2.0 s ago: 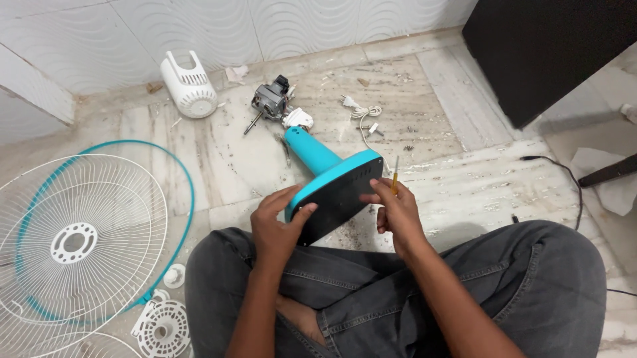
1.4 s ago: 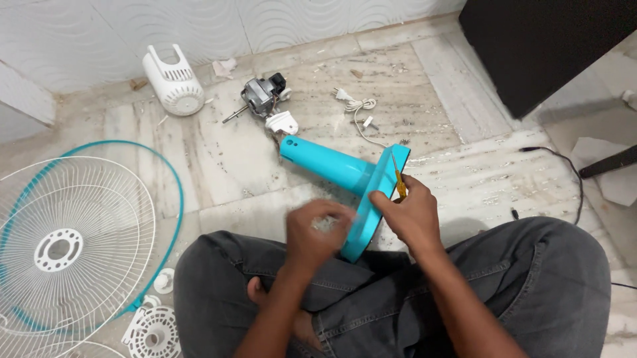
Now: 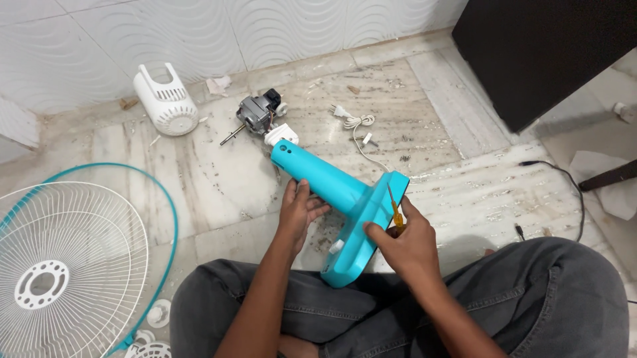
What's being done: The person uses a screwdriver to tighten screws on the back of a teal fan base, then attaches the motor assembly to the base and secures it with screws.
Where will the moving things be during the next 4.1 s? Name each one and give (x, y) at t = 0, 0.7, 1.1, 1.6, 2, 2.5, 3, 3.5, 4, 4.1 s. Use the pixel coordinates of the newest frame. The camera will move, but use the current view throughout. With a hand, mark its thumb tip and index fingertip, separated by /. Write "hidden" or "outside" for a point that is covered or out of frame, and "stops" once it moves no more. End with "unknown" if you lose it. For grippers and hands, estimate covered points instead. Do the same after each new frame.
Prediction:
teal fan base with stand: (353, 205) (358, 205) (362, 203) (354, 193) (352, 198) (371, 196) (404, 184) (409, 181) (423, 193) (424, 194)
yellow-handled screwdriver: (397, 214) (400, 215) (404, 215) (388, 211) (393, 216) (414, 206) (365, 200) (362, 199) (352, 191) (351, 192)
fan motor with white bracket: (257, 114) (257, 114) (257, 114) (257, 114) (257, 118) (263, 135) (266, 141) (259, 153) (266, 200) (265, 201)
left hand: (305, 178)/(309, 173) (308, 181)/(311, 180) (267, 152)/(272, 157) (269, 130)/(257, 141) (274, 137)/(271, 149) (282, 152)/(276, 169) (293, 179)/(306, 145) (277, 183)/(293, 165) (296, 211)/(302, 196) (294, 211)/(301, 199)
right hand: (368, 225)/(384, 199) (372, 225)/(407, 195) (377, 224)/(413, 191) (363, 217)/(398, 179) (368, 219)/(400, 183) (390, 211)/(401, 195) (368, 212)/(369, 196) (375, 218)/(364, 181) (360, 216)/(354, 174) (362, 218)/(355, 177)

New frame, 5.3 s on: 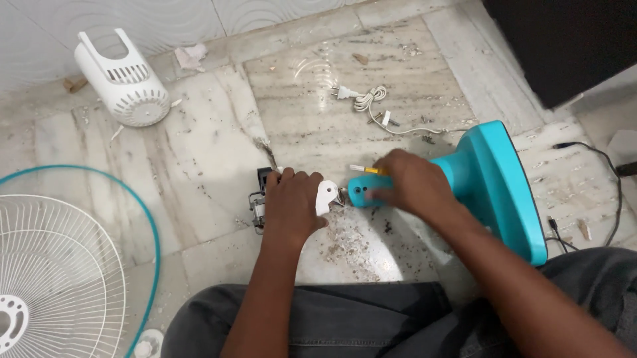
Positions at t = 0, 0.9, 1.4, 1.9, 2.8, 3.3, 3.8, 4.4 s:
yellow-handled screwdriver: (371, 170) (378, 118) (422, 180) (410, 182) (407, 181) (410, 181) (411, 183) (406, 186)
fan motor with white bracket: (271, 201) (272, 214) stops
small metal bolt: hidden hidden (377, 196) (366, 192) (366, 188) (366, 183) (366, 185) (364, 190)
small metal nut: hidden hidden (381, 196) (369, 192) (371, 187) (370, 183) (368, 185) (366, 190)
left hand: (324, 225)/(319, 185) (335, 187)/(332, 174) (357, 193)/(367, 179) (367, 201)/(366, 189) (371, 197)/(366, 186) (365, 185)/(369, 177) (340, 174)/(357, 203) (348, 176)/(361, 190)
right hand: (378, 193)/(383, 171) (388, 130)/(393, 126) (389, 203)/(389, 197) (375, 197)/(375, 192) (376, 180)/(375, 184) (375, 185)/(373, 180) (374, 188)/(385, 180) (373, 189)/(382, 184)

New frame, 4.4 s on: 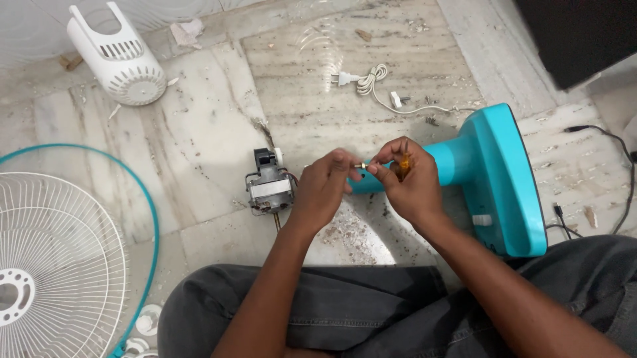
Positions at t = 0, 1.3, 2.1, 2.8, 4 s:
left hand: (343, 150)/(358, 166) (338, 146)/(350, 171) (357, 172)/(353, 162) (343, 154)/(340, 170) (346, 214)/(348, 216)
right hand: (371, 165)/(380, 159) (370, 165)/(379, 159) (368, 167)/(376, 160) (365, 156)/(359, 165) (364, 170)/(364, 160)

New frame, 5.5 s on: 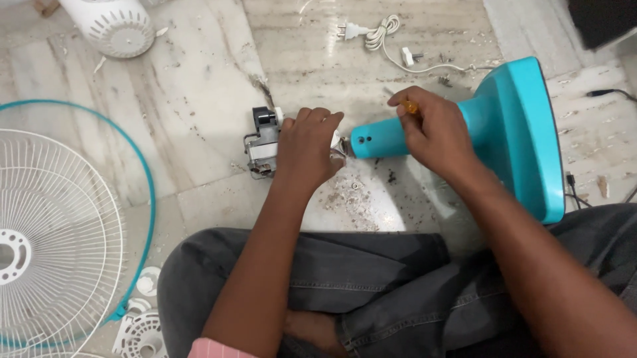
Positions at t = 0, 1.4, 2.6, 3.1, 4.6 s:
teal fan base with stand: (486, 135) (491, 131) (493, 129) (505, 128) (499, 118)
yellow-handled screwdriver: (407, 104) (403, 122) (411, 125) (428, 113) (423, 115)
left hand: (340, 162)/(342, 117) (327, 178)/(340, 141) (328, 173)/(350, 146) (354, 150)/(352, 151) (370, 176)/(347, 144)
right hand: (388, 118)/(393, 102) (408, 153)/(401, 112) (410, 155)/(402, 116) (417, 148)/(414, 104) (407, 143)/(405, 100)

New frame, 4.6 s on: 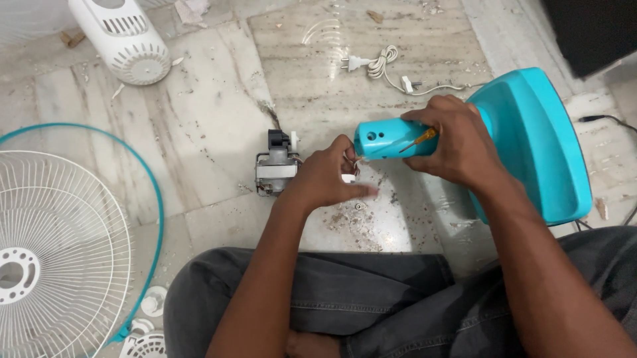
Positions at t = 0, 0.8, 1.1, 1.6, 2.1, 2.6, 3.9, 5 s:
fan motor with white bracket: (278, 169) (264, 169) (264, 169) (264, 169) (263, 168) (266, 168) (265, 171) (271, 166)
left hand: (373, 195)/(351, 163) (355, 153)/(349, 151) (352, 151)/(351, 161) (353, 167)/(343, 151) (350, 151)/(354, 141) (356, 153)/(357, 146) (343, 156)/(355, 152) (350, 158)/(335, 114)

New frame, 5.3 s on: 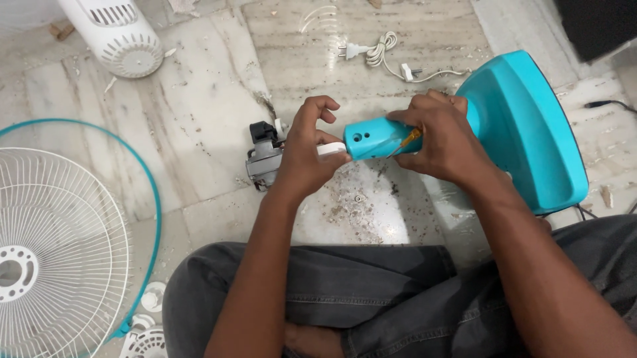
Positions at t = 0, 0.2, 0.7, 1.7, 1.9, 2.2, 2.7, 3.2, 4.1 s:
teal fan base with stand: (490, 131) (491, 133) (489, 132) (488, 132) (487, 132) (485, 131) (482, 138) (484, 145) (484, 145)
yellow-handled screwdriver: (410, 138) (412, 140) (410, 144) (410, 145) (411, 145) (409, 145) (393, 141) (370, 182) (360, 187)
left hand: (347, 159)/(336, 107) (344, 156)/(330, 118) (345, 139)/(327, 122) (332, 183)/(339, 134) (336, 180)/(343, 131) (335, 179)/(341, 127) (331, 179)/(353, 128) (331, 180)/(355, 131) (330, 179)/(357, 132)
right hand: (399, 166)/(391, 121) (399, 167)/(392, 120) (400, 170)/(388, 124) (399, 167)/(389, 121) (401, 168)/(391, 121) (400, 166)/(390, 120) (375, 167)/(386, 117) (369, 198)/(379, 209) (362, 184)/(354, 197)

